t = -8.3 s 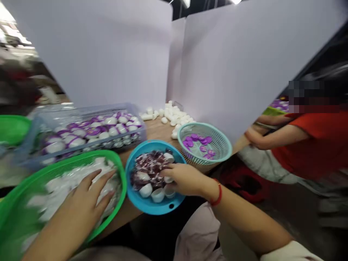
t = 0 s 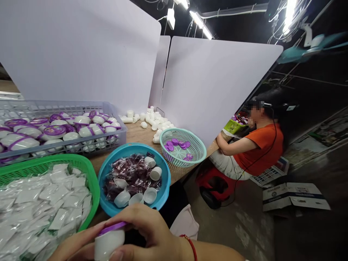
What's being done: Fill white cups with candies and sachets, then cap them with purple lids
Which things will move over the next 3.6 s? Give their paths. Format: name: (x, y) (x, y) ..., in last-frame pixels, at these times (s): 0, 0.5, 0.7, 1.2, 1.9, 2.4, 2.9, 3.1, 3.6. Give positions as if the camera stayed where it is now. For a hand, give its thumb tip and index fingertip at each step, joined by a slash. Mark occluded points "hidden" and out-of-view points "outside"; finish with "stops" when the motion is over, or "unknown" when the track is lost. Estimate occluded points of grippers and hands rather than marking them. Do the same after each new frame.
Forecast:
white plastic cup: (109, 245) (117, 240) (115, 241) (115, 241) (110, 244) (123, 239) (124, 228) stops
purple lid: (112, 228) (117, 221) (112, 225) (111, 227) (102, 237) (114, 232) (117, 221) (117, 222) (114, 222)
right hand: outside/(98, 232) outside/(109, 223) outside/(107, 219) outside/(108, 211) (123, 243)/(117, 216) (124, 247)/(115, 230) (122, 236)/(121, 223) (119, 241)/(122, 224) (121, 245)/(119, 219)

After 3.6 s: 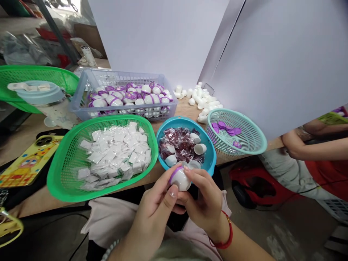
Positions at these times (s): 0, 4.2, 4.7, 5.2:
white plastic cup: (181, 180) (121, 82) hidden hidden
right hand: (180, 191)/(182, 172) (121, 84)/(121, 69) (35, 147)/(41, 123) (106, 159)/(88, 130)

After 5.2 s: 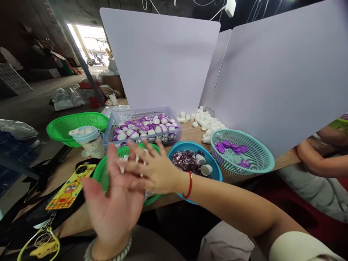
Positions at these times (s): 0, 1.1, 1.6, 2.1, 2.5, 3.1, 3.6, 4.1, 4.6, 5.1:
white plastic cup: hidden (182, 181) (182, 181) (193, 182) (201, 181) (206, 183) (200, 186) (208, 192) (201, 199) (191, 193)
dark red wrapped candy: hidden hidden (206, 169) (205, 169) (202, 176) (206, 182) (208, 185) (209, 189) hidden hidden
purple lid: hidden hidden hidden hidden hidden hidden (239, 157) (220, 178) (201, 191) (190, 185)
right hand: (131, 182)/(121, 161) (201, 164)/(197, 163) (208, 168)/(210, 156) (210, 172)/(211, 164) (208, 173)/(203, 175) (233, 163)/(226, 150) (239, 165)/(237, 162) (221, 167)/(220, 164) (205, 190)/(199, 190) (192, 204)/(191, 190)

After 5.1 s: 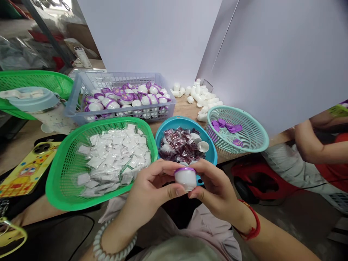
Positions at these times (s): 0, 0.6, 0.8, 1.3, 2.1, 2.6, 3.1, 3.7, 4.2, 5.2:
white plastic cup: (185, 179) (167, 172) (147, 119) hidden hidden hidden hidden hidden hidden hidden
purple lid: (185, 170) (166, 163) (149, 110) hidden hidden hidden hidden hidden hidden hidden
white plastic cup: (186, 168) (186, 168) (186, 168) (186, 168) (186, 168) (186, 168) (186, 168) (185, 172) (185, 178) (136, 208)
dark red wrapped candy: hidden hidden hidden hidden (185, 140) (197, 140) (195, 147) (199, 150) (187, 159) (123, 220)
left hand: (190, 187)/(183, 171) (165, 169)/(162, 164) (126, 152)/(120, 143) (95, 163)/(99, 157) (144, 163)/(146, 154) (123, 172)/(135, 165) (145, 157)/(145, 156) (184, 166)/(185, 168) (187, 181)/(194, 173) (130, 221)/(125, 220)
right hand: (187, 192)/(186, 175) (168, 180)/(165, 165) (146, 121)/(143, 107) (171, 138)/(163, 127) (185, 138)/(186, 140) (200, 140)/(199, 138) (198, 150)/(196, 144) (202, 151)/(201, 145) (186, 157)/(188, 149) (133, 157)/(133, 158)

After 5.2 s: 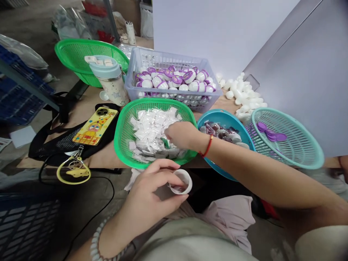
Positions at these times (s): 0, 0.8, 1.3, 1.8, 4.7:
white plastic cup: (180, 182) (204, 182) (211, 183) (222, 177) hidden
small white sachet: (165, 136) (206, 179) hidden hidden hidden
left hand: (182, 190)/(182, 188) (201, 186)/(208, 172) (208, 186)/(209, 181) (225, 176)/(219, 169) unknown
right hand: (173, 137)/(171, 139) (209, 175)/(210, 181) (276, 138)/(271, 132) (281, 151)/(276, 146) unknown

